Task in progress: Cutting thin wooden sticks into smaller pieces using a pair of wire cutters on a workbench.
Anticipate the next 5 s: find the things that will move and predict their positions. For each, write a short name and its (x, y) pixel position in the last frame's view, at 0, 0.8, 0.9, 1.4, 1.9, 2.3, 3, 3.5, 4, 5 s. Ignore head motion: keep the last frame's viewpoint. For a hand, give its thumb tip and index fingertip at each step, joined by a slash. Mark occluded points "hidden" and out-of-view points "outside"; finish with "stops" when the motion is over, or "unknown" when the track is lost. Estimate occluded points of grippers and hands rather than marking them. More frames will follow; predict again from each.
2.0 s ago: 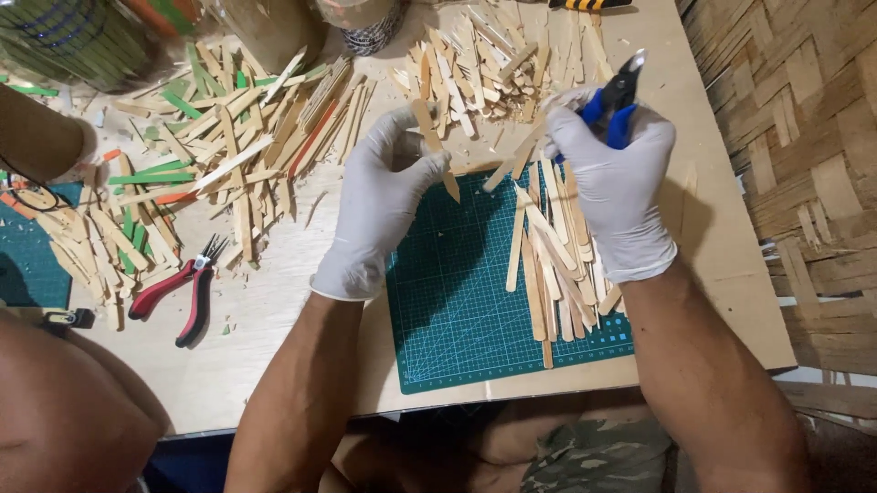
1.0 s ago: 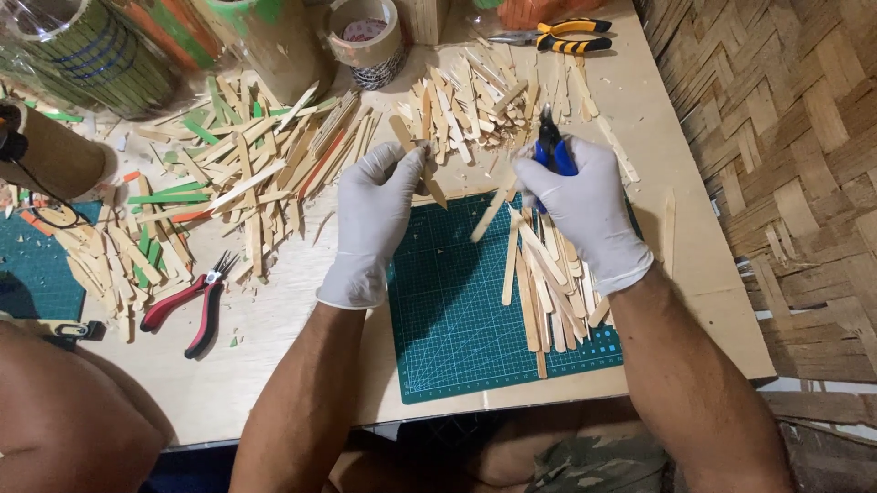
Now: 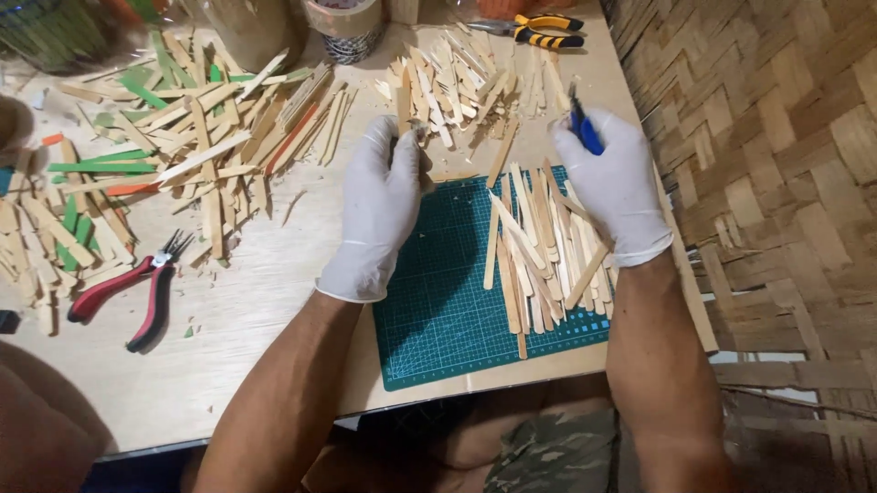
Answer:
blue-handled wire cutters: (582, 123) (481, 105) (486, 102) (498, 90) (556, 92) (597, 121) (521, 171) (514, 181) (542, 162) (564, 153)
pointed notched wooden stick: (403, 115) (379, 119) (384, 116) (378, 114) (425, 142) (508, 239) (430, 144) (440, 175) (451, 184) (459, 190)
left hand: (412, 134)/(424, 147) (398, 131)/(394, 132) (401, 131)/(396, 131) (396, 123)/(392, 124) (443, 156)/(448, 156) (506, 245)/(531, 230) (437, 157)/(451, 164) (457, 167)/(451, 166) (459, 181)/(462, 175) (461, 187)/(463, 179)
right hand: (556, 130)/(563, 143) (455, 143)/(478, 137) (468, 135)/(478, 129) (483, 122)/(485, 115) (536, 78)/(514, 77) (552, 143)/(561, 140) (509, 194)/(528, 201) (507, 202)/(523, 214) (523, 195)/(525, 187) (537, 185)/(539, 176)

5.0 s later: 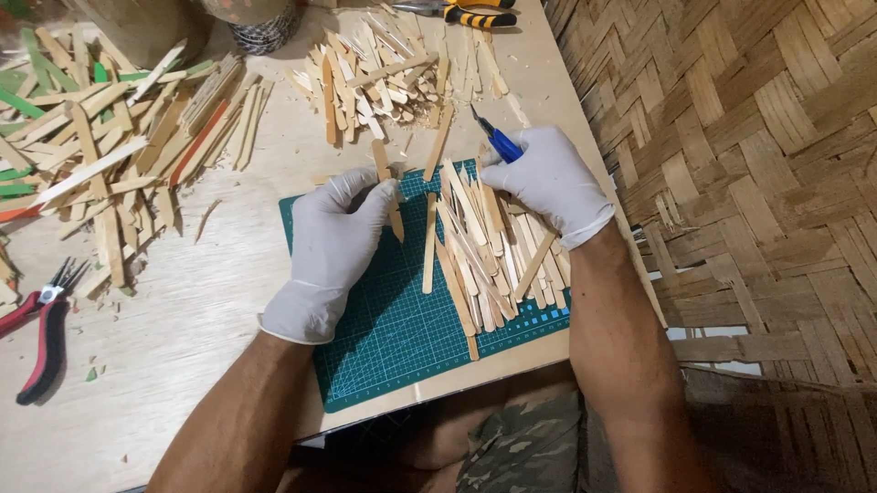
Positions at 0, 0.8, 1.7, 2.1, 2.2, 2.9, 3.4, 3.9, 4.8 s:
blue-handled wire cutters: (499, 140) (499, 152) (497, 171) (507, 145) (509, 147) (491, 138) (482, 145) (482, 147) (489, 148)
pointed notched wooden stick: (388, 189) (388, 183) (391, 180) (393, 183) (390, 186) (375, 173) (374, 185) (357, 178) (398, 200)
left hand: (389, 185)/(390, 176) (390, 180)/(388, 168) (392, 174)/(390, 168) (400, 177)/(405, 172) (401, 166)/(408, 167) (419, 192)/(411, 173) (430, 201)/(417, 184) (424, 194)/(401, 182) (442, 211)/(438, 215)
right hand: (474, 176)/(476, 166) (483, 191)/(484, 173) (478, 225)/(473, 166) (480, 194)/(483, 158) (480, 199)/(481, 171) (461, 174)/(469, 167) (456, 187)/(459, 176) (456, 195)/(460, 182) (437, 191)/(455, 179)

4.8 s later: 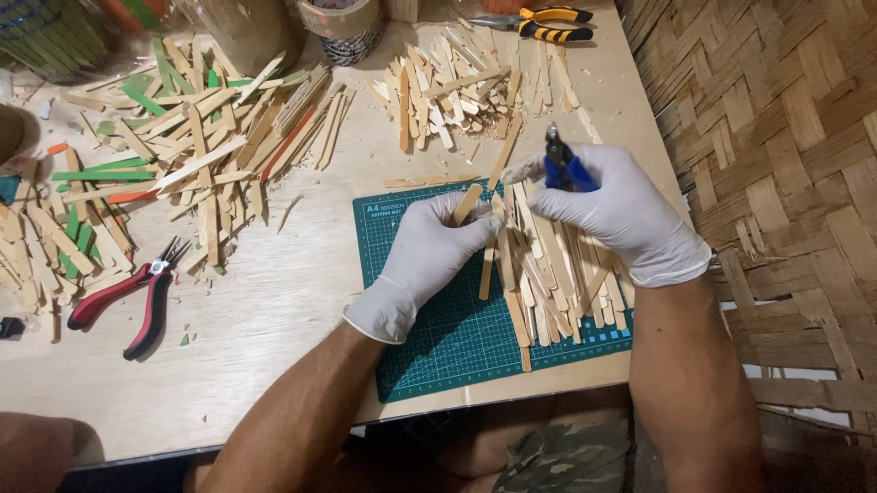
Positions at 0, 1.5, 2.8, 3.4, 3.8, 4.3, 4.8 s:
blue-handled wire cutters: (562, 162) (528, 188) (585, 116) (575, 142) (534, 183) (517, 197) (500, 202)
pointed notched wooden stick: (465, 207) (448, 177) (438, 157) (491, 180) (480, 191) (476, 190) (468, 190)
plain wooden craft stick: hidden (479, 205) (479, 156) (499, 178) (482, 192) (477, 191) (469, 192)
left hand: (507, 220)/(503, 224) (457, 166)/(461, 150) (442, 159)/(429, 147) (476, 199)/(471, 159) (477, 205)/(486, 185) (482, 204)/(490, 187) (475, 205)/(485, 192)
right hand: (506, 200)/(525, 190) (480, 175)/(490, 159) (523, 132)/(538, 125) (516, 142)/(532, 134) (489, 169)/(496, 159) (491, 173)/(487, 161) (491, 181)/(478, 157)

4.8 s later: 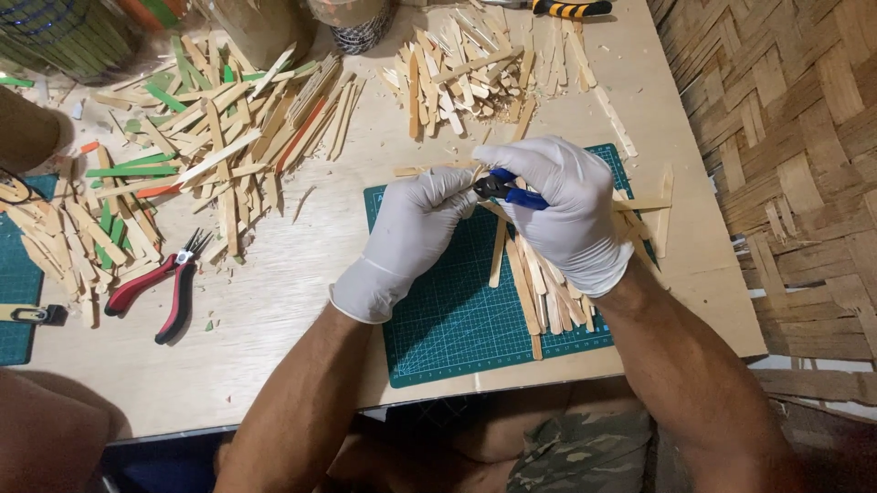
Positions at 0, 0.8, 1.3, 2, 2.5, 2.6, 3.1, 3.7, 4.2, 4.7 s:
blue-handled wire cutters: (504, 189) (510, 171) (514, 162) (520, 135) (515, 135) (517, 131) (515, 133) (531, 132) (550, 128) (496, 166)
pointed notched wooden stick: (476, 178) (474, 170) (479, 160) (476, 167) (473, 168) (474, 162) (476, 169) (489, 196) (503, 214) (447, 148)
plain wooden craft stick: (477, 179) hidden hidden (476, 167) (473, 168) (474, 162) (476, 169) (489, 196) (503, 214) (447, 148)
left hand: (482, 193)/(492, 179) (478, 179)/(487, 179) (480, 180)/(493, 175) (482, 187)/(479, 178) (488, 187)/(478, 185) (489, 189)/(480, 188) (488, 190)/(478, 180) (500, 202)/(500, 194) (515, 217)/(516, 212) (449, 136)/(446, 145)
right hand: (495, 168)/(480, 144) (479, 169)/(485, 156) (478, 168)/(484, 154) (478, 158)/(493, 160) (476, 160)/(491, 159) (474, 152)/(486, 155) (470, 150)/(480, 155) (485, 158)/(499, 160) (488, 166)/(503, 160) (454, 190)/(469, 177)

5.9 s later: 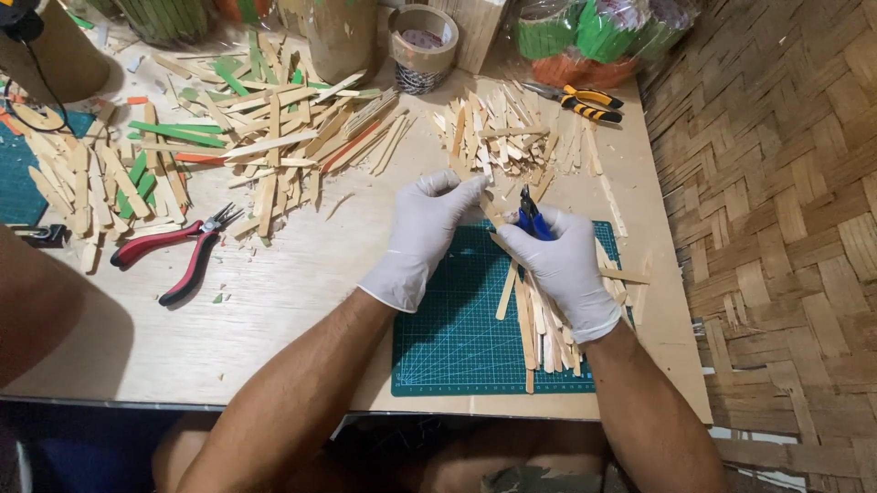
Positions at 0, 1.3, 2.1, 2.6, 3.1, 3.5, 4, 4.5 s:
blue-handled wire cutters: (530, 216) (557, 204) (555, 204) (565, 201) (548, 208) (573, 201) (576, 200) (582, 199)
pointed notched wooden stick: (491, 210) (488, 188) (488, 196) (499, 191) (477, 194) (505, 208) (523, 228) (527, 214)
plain wooden craft stick: (491, 210) (488, 188) (488, 196) (499, 191) (477, 194) (505, 208) (523, 228) (527, 214)
left hand: (495, 178)/(481, 191) (480, 165)/(480, 178) (463, 164)/(464, 165) (484, 164)/(482, 166) (504, 190)/(493, 204) (523, 230)/(511, 234) (531, 247)/(532, 242) (527, 225)/(532, 227)
right hand: (494, 228)/(504, 216) (512, 211)/(527, 216) (510, 213)/(525, 218) (516, 209)/(532, 214) (504, 212)/(513, 216) (515, 196)/(536, 201) (529, 197)/(539, 212) (536, 190)/(545, 204)

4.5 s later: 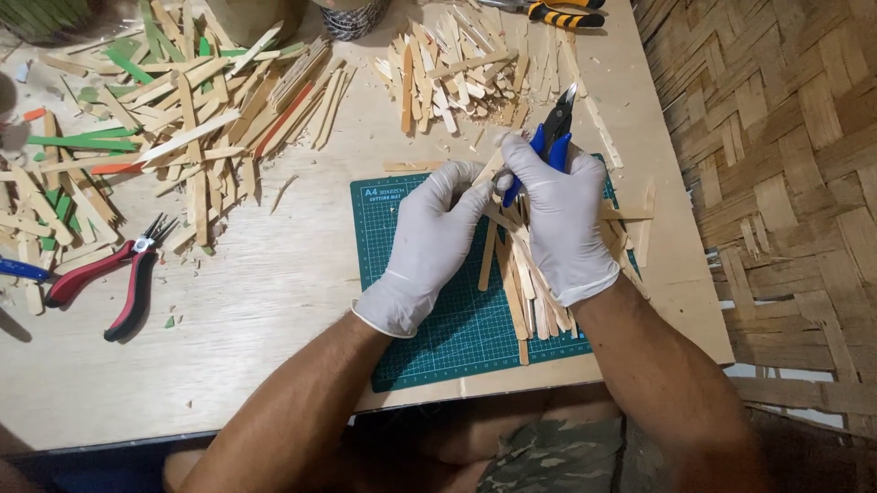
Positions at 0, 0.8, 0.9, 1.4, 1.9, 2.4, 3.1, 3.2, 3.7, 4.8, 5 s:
blue-handled wire cutters: (552, 137) (515, 170) (505, 173) (494, 180) (493, 180) (493, 179) (486, 178) (488, 180) (484, 181) (482, 178) (483, 173)
pointed notched wooden stick: (491, 167) (456, 137) (456, 136) (456, 136) (458, 140) (457, 139) (456, 145) (460, 143) (457, 144) (453, 144) (453, 138)
plain wooden craft stick: (491, 167) (456, 137) (456, 136) (456, 136) (458, 140) (457, 139) (456, 145) (460, 143) (457, 144) (453, 144) (453, 138)
left hand: (493, 181)/(500, 181) (454, 152)/(463, 142) (455, 153)/(464, 144) (455, 158)/(464, 149) (455, 164)/(461, 151) (451, 164)/(458, 151) (452, 165)/(458, 153) (456, 163)/(458, 148) (455, 158)/(461, 161) stops
right hand: (497, 136)/(510, 151) (479, 167)/(488, 144) (478, 172)/(482, 152) (482, 181)/(485, 168) (480, 182)/(481, 176) (482, 178)/(482, 181) (480, 181)/(499, 200) (483, 177)/(499, 196) (479, 176)/(498, 200) (473, 173)/(498, 197) (472, 172)/(478, 163)

